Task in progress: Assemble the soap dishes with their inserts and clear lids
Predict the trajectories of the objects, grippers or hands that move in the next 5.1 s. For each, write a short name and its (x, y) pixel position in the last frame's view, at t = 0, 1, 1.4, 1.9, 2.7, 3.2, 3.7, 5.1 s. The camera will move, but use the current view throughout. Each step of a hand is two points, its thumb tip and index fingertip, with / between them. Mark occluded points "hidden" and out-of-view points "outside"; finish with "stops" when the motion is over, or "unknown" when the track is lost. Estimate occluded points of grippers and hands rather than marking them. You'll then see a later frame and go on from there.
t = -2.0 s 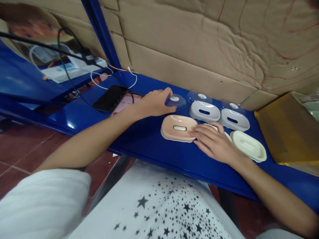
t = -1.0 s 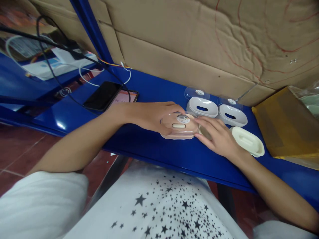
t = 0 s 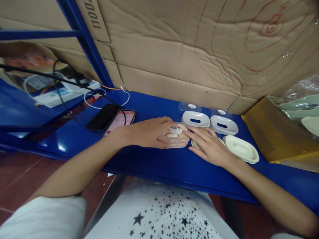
peach soap dish: (174, 138) (178, 137) (177, 137) (166, 123) (158, 117) stops
clear lid with sticker: (174, 133) (178, 133) (178, 131) (168, 120) (159, 112) stops
cream soap dish base: (196, 143) (196, 143) (196, 143) (197, 144) (191, 145) (190, 144) (184, 141) (187, 149)
lavender slotted insert: (196, 120) (196, 120) (196, 120) (196, 120) (198, 124) (198, 125) (186, 133) (187, 141)
clear lid with sticker: (190, 108) (190, 108) (190, 108) (190, 108) (190, 108) (190, 108) (190, 108) (192, 133)
left hand: (170, 146)/(184, 130) (174, 146)/(184, 127) (173, 145)/(181, 127) (180, 151)/(191, 139) (177, 153)/(184, 139) (178, 152)/(185, 137) (176, 145)/(182, 122) (178, 150)/(181, 119)
right hand: (191, 147)/(185, 130) (193, 145)/(186, 129) (192, 146)/(185, 129) (197, 150)/(194, 129) (202, 133)/(204, 119) (204, 130)/(203, 116) (198, 140)/(190, 128) (199, 147)/(195, 126)

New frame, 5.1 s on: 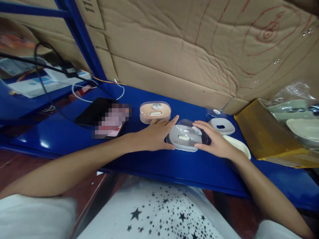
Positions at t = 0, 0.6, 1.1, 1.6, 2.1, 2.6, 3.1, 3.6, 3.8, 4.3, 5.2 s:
cream soap dish base: (183, 146) (187, 148) (187, 144) (183, 131) (190, 132) (183, 124) stops
lavender slotted insert: (184, 138) (187, 140) (187, 137) (182, 124) (186, 125) (184, 122) stops
clear lid with sticker: (189, 131) (189, 136) (188, 133) (184, 120) stops
cream soap dish base: (239, 146) (239, 146) (239, 146) (234, 147) (215, 144) (198, 145) (190, 146) (187, 147) (188, 152) (189, 150) (191, 144)
lavender slotted insert: (221, 126) (221, 126) (221, 126) (221, 126) (221, 126) (218, 126) (215, 129) (207, 140) (193, 143) stops
clear lid with sticker: (216, 113) (216, 113) (216, 113) (216, 113) (216, 113) (216, 113) (216, 113) (216, 113) (216, 113) (216, 113) (213, 122)
left hand: (175, 148)/(178, 117) (181, 149)/(182, 123) (177, 145)/(179, 122) (171, 128)/(174, 116) (179, 143)/(187, 132) (181, 161)/(183, 150) (175, 157)/(182, 142) (176, 151)/(187, 135) (178, 151)/(188, 132) (175, 151)/(186, 137) (177, 152)/(184, 139)
right hand: (195, 144)/(192, 124) (190, 151)/(186, 128) (211, 140)/(205, 125) (231, 148)/(226, 133) (209, 154)/(204, 138) (219, 129)/(218, 118) (214, 138)/(215, 119) (210, 153)/(204, 130) (195, 158)/(190, 133) (191, 155)/(186, 133) (207, 130)/(211, 116)

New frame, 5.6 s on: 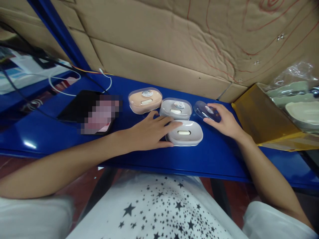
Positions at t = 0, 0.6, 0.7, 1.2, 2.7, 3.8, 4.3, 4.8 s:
cream soap dish base: (184, 135) (184, 134) (184, 135) (184, 135) (179, 131) (182, 132) (182, 142) (180, 137)
lavender slotted insert: (185, 133) (185, 132) (184, 133) (184, 133) (180, 129) (183, 130) (182, 140) (182, 135)
clear lid with sticker: (207, 112) (185, 128) (185, 130) (185, 129) (181, 124) (184, 118) (184, 116) (186, 113)
left hand: (172, 143)/(180, 125) (172, 144)/(177, 114) (172, 144)/(179, 113) (175, 143)/(180, 119) (176, 137)/(180, 117) (173, 140)/(182, 131) (172, 158)/(180, 148) (174, 148)/(179, 130)
right hand: (204, 120)/(206, 105) (189, 146)/(186, 120) (188, 147)/(184, 122) (187, 147)/(181, 123) (194, 138)/(188, 122) (196, 127)/(192, 116) (197, 127)/(193, 116) (201, 125)/(193, 117)

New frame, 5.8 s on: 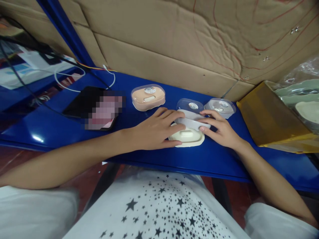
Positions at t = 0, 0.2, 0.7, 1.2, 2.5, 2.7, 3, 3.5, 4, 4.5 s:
cream soap dish base: (188, 137) (188, 136) (187, 142) (187, 143) (174, 125) (174, 126) (178, 127) (181, 130) (182, 126) (183, 128)
lavender slotted insert: (192, 121) (190, 117) (190, 117) (189, 118) (187, 119) (187, 120) (189, 117) (186, 121) stops
left hand: (180, 140)/(183, 128) (176, 143)/(183, 138) (170, 151)/(178, 151) (174, 155)/(184, 146) (173, 132)/(174, 101) (172, 133)/(176, 108) (170, 132)/(175, 110) (174, 135)/(178, 110) (176, 136)/(179, 112) (177, 135)/(179, 113)
right hand: (200, 129)/(194, 123) (198, 129)/(193, 120) (198, 128)/(191, 118) (198, 130)/(191, 118) (197, 131)/(191, 119) (198, 132)/(191, 119) (200, 128)/(195, 117) (196, 134)/(190, 122) stops

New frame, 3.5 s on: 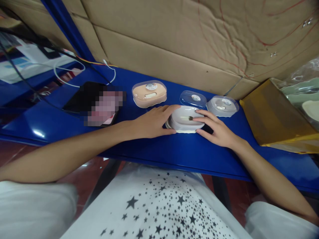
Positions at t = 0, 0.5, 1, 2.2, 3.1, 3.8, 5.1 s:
clear lid with sticker: (193, 99) (193, 99) (193, 99) (193, 99) (193, 99) (200, 109) (190, 120)
left hand: (175, 132)/(180, 108) (177, 133)/(181, 109) (178, 133)/(181, 111) (175, 133)/(181, 114) (176, 137)/(182, 117) (175, 137)/(182, 120) (180, 133)/(182, 107)
right hand: (198, 132)/(191, 120) (196, 133)/(190, 122) (198, 132)/(190, 121) (197, 132)/(190, 122) (198, 131)/(192, 118) (204, 119)/(202, 107) (195, 137)/(189, 116)

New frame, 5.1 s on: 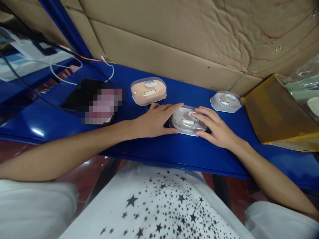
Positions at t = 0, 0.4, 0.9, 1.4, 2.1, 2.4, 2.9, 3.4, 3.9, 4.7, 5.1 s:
cream soap dish base: (225, 104) (225, 104) (225, 104) (225, 104) (219, 108) (216, 108) (209, 121) (195, 135) (195, 134) (194, 132) (192, 131)
lavender slotted insert: (226, 103) (226, 103) (226, 103) (226, 103) (220, 106) (215, 108) (208, 118) (195, 133) (195, 132) (194, 130) (193, 129)
clear lid with sticker: (227, 99) (227, 99) (227, 99) (227, 99) (222, 101) (217, 103) (209, 114) (196, 127) (202, 119) (205, 115) (206, 114)
cream soap dish base: (188, 124) (188, 124) (188, 122) (189, 113) (194, 96) stops
lavender slotted insert: (189, 122) (189, 122) (189, 121) (190, 111) (195, 94) stops
clear lid with sticker: (190, 118) (190, 117) (190, 116) (191, 106) (196, 89) stops
left hand: (180, 132)/(182, 105) (179, 131)/(182, 106) (178, 129)/(182, 104) (176, 124)/(183, 103) (174, 126)/(180, 111) (174, 127)/(180, 114) (176, 130)/(183, 114) (179, 141)/(191, 111) (177, 139)/(190, 120) (179, 143)/(185, 125) (178, 139)/(183, 124)
right hand: (195, 135)/(190, 114) (194, 136)/(188, 115) (194, 137)/(189, 125) (195, 131)/(190, 121) (212, 112)/(212, 104) (211, 112)/(215, 98) (203, 127)/(208, 106) (196, 148)/(190, 117) (200, 130)/(197, 110) (202, 123)/(203, 106) (202, 121)/(203, 106)

